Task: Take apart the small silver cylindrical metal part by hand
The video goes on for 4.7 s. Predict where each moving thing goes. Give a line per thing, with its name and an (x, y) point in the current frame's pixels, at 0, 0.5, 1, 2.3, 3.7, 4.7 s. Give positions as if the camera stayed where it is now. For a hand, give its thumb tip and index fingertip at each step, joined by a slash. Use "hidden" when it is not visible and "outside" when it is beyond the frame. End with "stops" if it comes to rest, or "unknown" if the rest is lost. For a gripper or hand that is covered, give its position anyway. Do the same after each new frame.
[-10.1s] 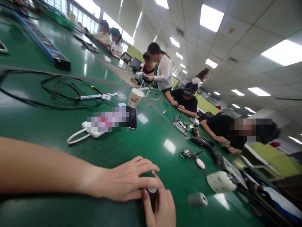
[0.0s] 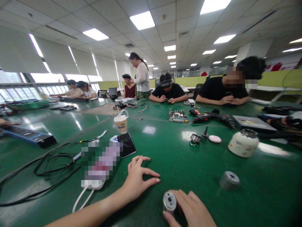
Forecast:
left hand: (160, 181)/(159, 176) (162, 180)/(162, 172) (173, 197)/(169, 182) (159, 171)/(152, 183) (171, 210)/(170, 192) (156, 177)/(160, 172)

